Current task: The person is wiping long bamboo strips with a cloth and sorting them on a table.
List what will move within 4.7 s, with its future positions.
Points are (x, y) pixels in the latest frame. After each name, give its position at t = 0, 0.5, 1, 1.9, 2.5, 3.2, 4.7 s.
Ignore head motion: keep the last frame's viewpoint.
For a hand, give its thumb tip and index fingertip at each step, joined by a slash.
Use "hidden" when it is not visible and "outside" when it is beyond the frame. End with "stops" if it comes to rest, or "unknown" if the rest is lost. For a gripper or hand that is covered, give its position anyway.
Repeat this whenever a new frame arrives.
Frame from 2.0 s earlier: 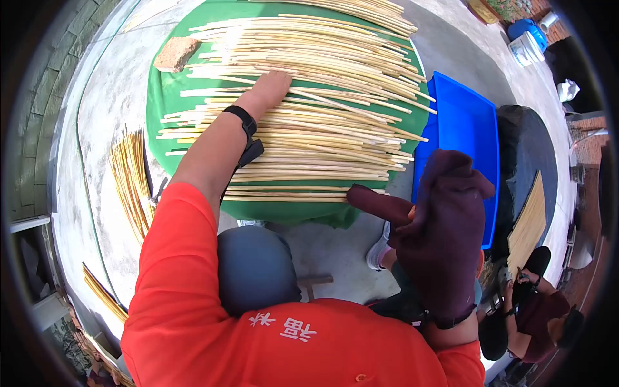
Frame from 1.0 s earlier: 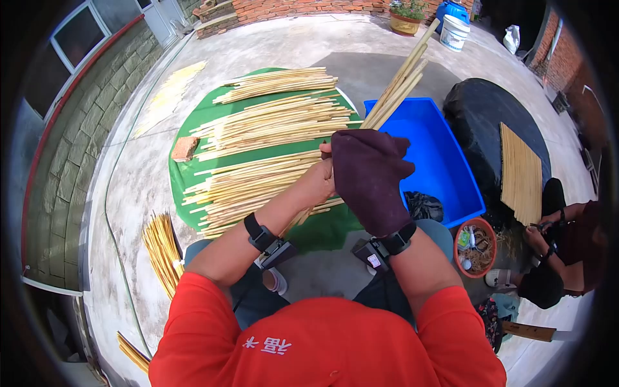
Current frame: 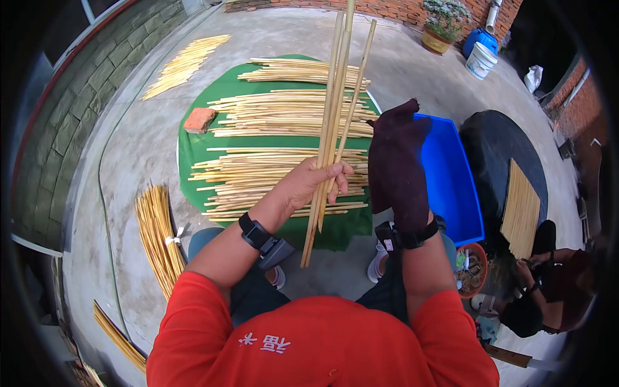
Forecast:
dark purple cloth: (398, 164) (371, 190) (460, 152) (403, 177) (347, 206) (433, 182) (417, 183)
bunch of bamboo strips: (332, 131) (353, 156) (388, 182) (405, 119) (280, 143) (175, 147) (290, 162)
left hand: (340, 162)/(350, 170) (354, 188)/(365, 194) (365, 227)/(363, 237) (340, 186)/(345, 184) (252, 107)/(274, 123) (120, 139)/(143, 137) (310, 170)/(306, 157)
right hand: (401, 144)/(401, 123) (350, 186)/(343, 170) (451, 146)/(457, 124) (380, 167)/(380, 150) (328, 187)/(320, 158) (403, 176)/(404, 152) (386, 179)/(392, 155)

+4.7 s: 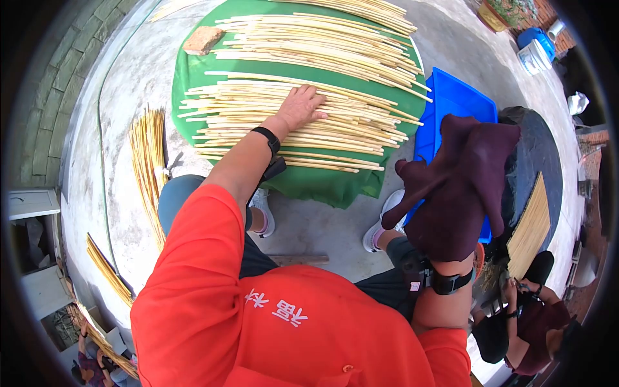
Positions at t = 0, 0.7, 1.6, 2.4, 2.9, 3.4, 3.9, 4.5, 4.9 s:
dark purple cloth: (462, 186) (452, 177) (435, 165) (450, 179) (457, 186) (461, 206) (454, 205) (444, 199) (419, 179)
bunch of bamboo strips: hidden hidden (305, 69) (283, 73) (247, 83) (243, 84) (234, 107) (276, 63) (362, 131)
left hand: (324, 113)/(323, 96) (296, 66)/(300, 58) (298, 65)/(301, 62) unknown
right hand: (423, 163)/(442, 136) (411, 195)/(447, 126) (398, 184)/(412, 126) unknown

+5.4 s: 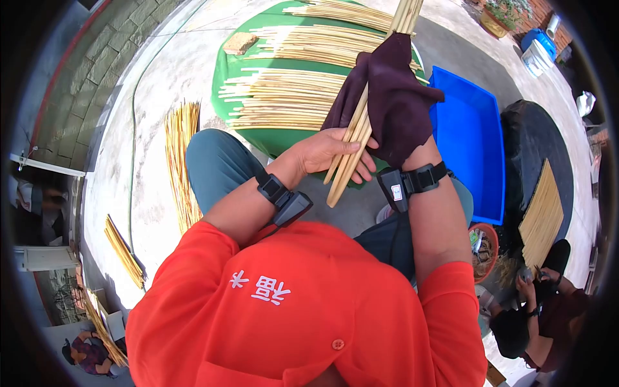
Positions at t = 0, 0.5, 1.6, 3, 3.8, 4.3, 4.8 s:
dark purple cloth: (392, 102) (397, 93) (360, 104) (395, 94) (517, 118) (403, 86) (366, 99)
bunch of bamboo strips: (372, 97) (400, 40) (409, 61) (406, 81) (349, 36) (355, 23) (341, 23)
left hand: (361, 141)/(374, 146) (368, 114)/(370, 121) (346, 114)/(343, 108) (344, 118)/(346, 140) (294, 86)/(291, 99) (352, 76)/(356, 65) (337, 63)/(337, 60)
right hand: (371, 84)/(366, 69) (374, 80)/(373, 80) (349, 83)/(349, 78) (407, 68)/(399, 69) (538, 108)/(532, 99) (441, 64)/(413, 51) (343, 85)/(344, 70)

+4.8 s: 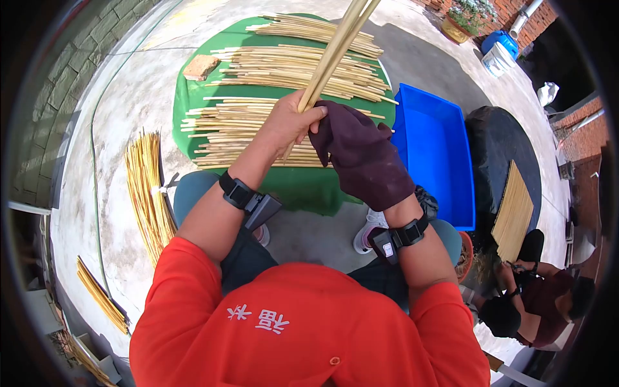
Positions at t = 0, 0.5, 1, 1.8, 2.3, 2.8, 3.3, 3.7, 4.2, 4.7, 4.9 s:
dark purple cloth: (360, 153) (371, 154) (376, 169) (444, 148) (393, 160) (449, 151) (379, 164) (350, 186) (344, 200) (333, 194) (356, 165)
bunch of bamboo strips: (331, 60) (356, 66) (394, 108) (401, 138) (390, 125) (396, 148) (368, 120) (305, 141) (259, 123) (266, 130) (245, 124)
left hand: (325, 109)/(324, 103) (325, 115)/(324, 116) (352, 160)/(351, 165) (328, 180)/(322, 178) (344, 181)/(344, 181) (338, 195)/(333, 192) (331, 124)/(333, 126) (289, 90)/(302, 106) (232, 76)/(243, 76) (244, 71)/(256, 71) (221, 71)/(233, 69)
right hand: (338, 142)/(339, 123) (356, 151)/(342, 141) (350, 158)/(355, 143) (428, 130)/(421, 124) (383, 152)/(379, 145) (424, 132)/(428, 118) (360, 156)/(355, 154) (327, 192)/(328, 186) (327, 201)/(317, 196) (318, 196)/(313, 191) (330, 166)/(318, 160)

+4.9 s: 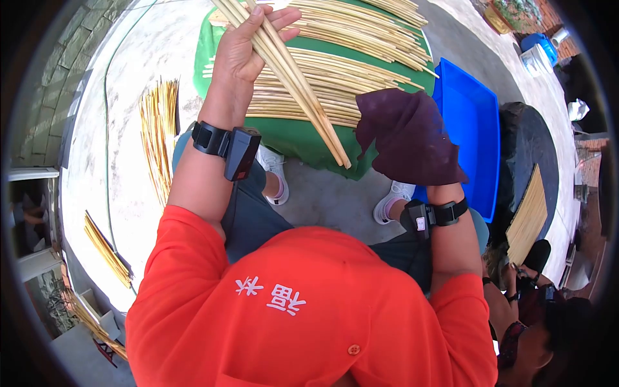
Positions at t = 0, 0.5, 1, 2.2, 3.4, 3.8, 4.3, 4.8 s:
dark purple cloth: (408, 134) (383, 153) (375, 164) (424, 148) (394, 160) (396, 158) (397, 149) (391, 143)
bunch of bamboo strips: (285, 70) (329, 94) (312, 91) (209, 37) (324, 64) hidden hidden hidden
left hand: (262, 8)/(276, 8) (311, 32)/(320, 38) (277, 17)/(289, 22) (168, 11)/(177, 7) (339, 72)/(334, 61) (340, 70)/(337, 55) (320, 39)/(321, 34) (311, 39)/(316, 38)
right hand: (379, 129)/(368, 120) (356, 146)/(362, 134) (346, 163)/(353, 145) (400, 142)/(411, 129) (381, 168)/(376, 160) (382, 166)/(379, 159) (383, 157)/(382, 149) (375, 154)/(373, 142)

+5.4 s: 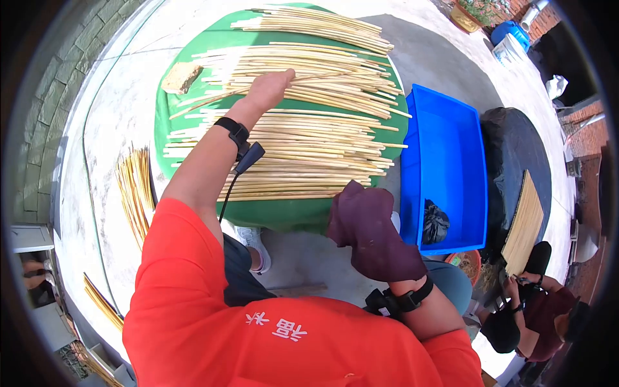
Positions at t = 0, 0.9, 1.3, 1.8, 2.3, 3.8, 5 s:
dark purple cloth: (372, 230) (504, 213) (407, 192) (369, 223) (392, 213) (351, 275) (363, 264)
bunch of bamboo strips: (266, 87) (382, 190) (411, 184) (337, 164) (274, 138) (272, 153) hidden
left hand: (285, 84)/(289, 80) (357, 209)/(340, 205) (395, 216)/(387, 215) (363, 155)/(378, 168) (216, 86)/(247, 93) (276, 151)/(276, 146) (271, 122)/(272, 111)
right hand: (350, 226)/(344, 218) (459, 204)/(462, 197) (420, 194)/(416, 182) (344, 216)/(349, 202) (372, 219)/(369, 211) (348, 291)/(335, 279) (351, 290)/(346, 268)

